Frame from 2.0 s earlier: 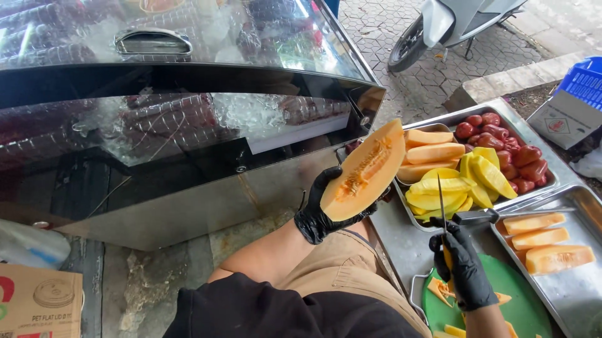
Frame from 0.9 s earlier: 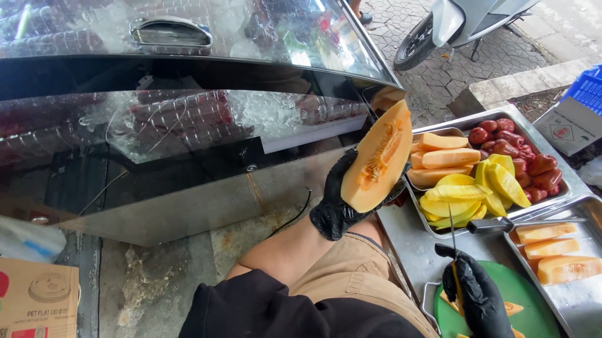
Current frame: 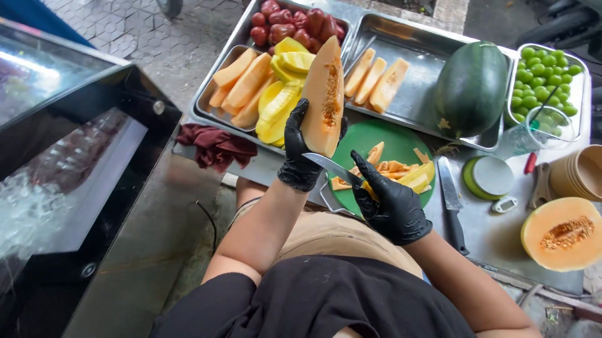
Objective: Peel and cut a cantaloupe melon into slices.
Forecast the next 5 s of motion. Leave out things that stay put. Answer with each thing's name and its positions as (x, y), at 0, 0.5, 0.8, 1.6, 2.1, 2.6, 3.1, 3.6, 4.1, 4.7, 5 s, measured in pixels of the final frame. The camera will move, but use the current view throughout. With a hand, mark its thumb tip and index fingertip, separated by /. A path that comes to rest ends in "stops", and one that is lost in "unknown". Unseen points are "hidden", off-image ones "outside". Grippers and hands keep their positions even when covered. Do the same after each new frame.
cantaloupe wedge: (324, 98) (341, 109) (349, 124) (356, 146) (361, 162) (350, 181) (342, 150) (353, 167) (356, 164) (355, 152) (359, 144)
small yellow-handled knife: (348, 176) (349, 170) (348, 173) (373, 158) (383, 152) (403, 176) (420, 177) (414, 145) (412, 145) (392, 185) (369, 194)
left hand: (302, 102)/(323, 89) (320, 112)/(339, 104) (327, 125)/(347, 116) (337, 141)/(362, 138) (347, 150)/(369, 152) (338, 166)/(356, 170) (323, 142)/(344, 143) (316, 129)/(345, 134) (317, 123)/(353, 130) (340, 110)/(362, 114) (341, 101)/(364, 103)
right hand: (355, 190)/(354, 153) (357, 188)/(359, 148) (356, 190)/(361, 147) (374, 175)/(388, 138) (388, 167)/(401, 135) (404, 180)/(409, 153) (420, 190)/(424, 174) (393, 153)/(396, 151) (397, 158)/(395, 155) (371, 197)/(391, 168) (370, 204)/(377, 170)

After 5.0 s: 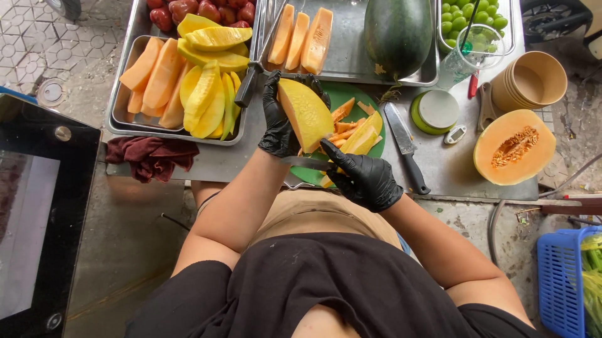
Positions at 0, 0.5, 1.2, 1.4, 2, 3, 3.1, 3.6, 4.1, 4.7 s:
cantaloupe wedge: (306, 115) (310, 116) (312, 124) (315, 130) (315, 134) (316, 143) (317, 143) (317, 148) (302, 149) (294, 115)
small yellow-handled knife: (326, 165) (316, 157) (322, 150) (329, 145) (332, 131) (346, 121) (347, 113) (343, 113) (361, 103) (338, 136)
left hand: (274, 74)/(299, 69) (282, 71)/(303, 72) (289, 78)/(316, 79) (303, 85)/(325, 83) (304, 82)/(345, 87) (317, 118)/(339, 120) (318, 119)/(340, 119) (321, 121)/(345, 129) (304, 116)/(326, 127) (264, 80)/(296, 79)
right hand: (331, 175)/(326, 139) (332, 170)/(319, 136) (336, 162)/(324, 133) (340, 160)/(327, 132) (343, 148)/(332, 118) (354, 140)/(348, 109) (354, 134)/(347, 108) (351, 125)/(340, 103) (371, 111)/(361, 103) (345, 147)/(343, 113)

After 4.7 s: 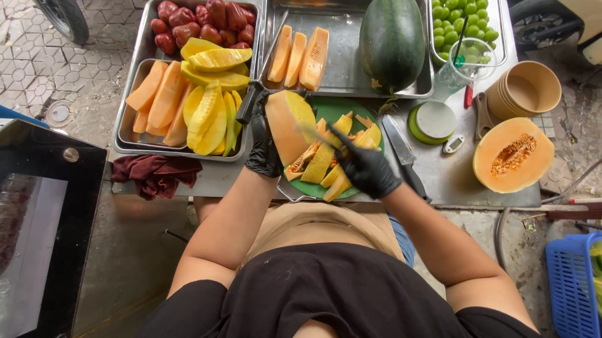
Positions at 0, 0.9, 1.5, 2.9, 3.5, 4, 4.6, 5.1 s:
cantaloupe wedge: (290, 127) (301, 131) (302, 133) (307, 156) (294, 151) (300, 138) (310, 150) (309, 155)
small yellow-handled knife: (333, 146) (322, 147) (322, 146) (333, 129) (349, 124) (330, 167) (330, 136) (329, 121)
left hand: (259, 94)/(290, 92) (283, 93)/(313, 92) (284, 98)/(302, 83) (302, 128)/(315, 115) (295, 121)/(309, 117) (287, 108)/(300, 109) (304, 119)/(317, 123) (307, 127)/(320, 128)
right hand: (341, 156)/(337, 123) (329, 159)/(320, 140) (334, 158)/(328, 122) (340, 140)/(327, 118) (360, 137)/(345, 123) (338, 172)/(331, 143) (338, 149)/(336, 117) (335, 131)/(328, 116)

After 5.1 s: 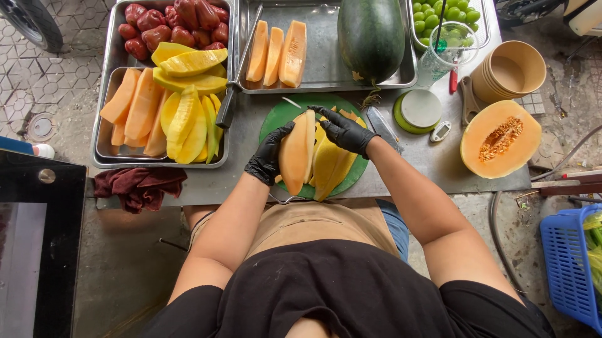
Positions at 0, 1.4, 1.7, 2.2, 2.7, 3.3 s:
cantaloupe wedge: (297, 152) (296, 161) (296, 163) (257, 136) (263, 99) (261, 52)
small yellow-handled knife: (314, 115) (311, 128) (313, 128) (338, 109) (310, 115) (386, 146)
left hand: (292, 124)/(305, 124) (304, 163)/(308, 127) (300, 165)/(309, 132) (233, 111)/(263, 96) (215, 81)/(254, 61) (262, 43)/(257, 40)
right hand: (321, 125)/(313, 111) (319, 135)/(310, 114) (327, 138)/(311, 121) (330, 130)/(322, 106) (284, 134)/(287, 123) (388, 152)/(380, 140)

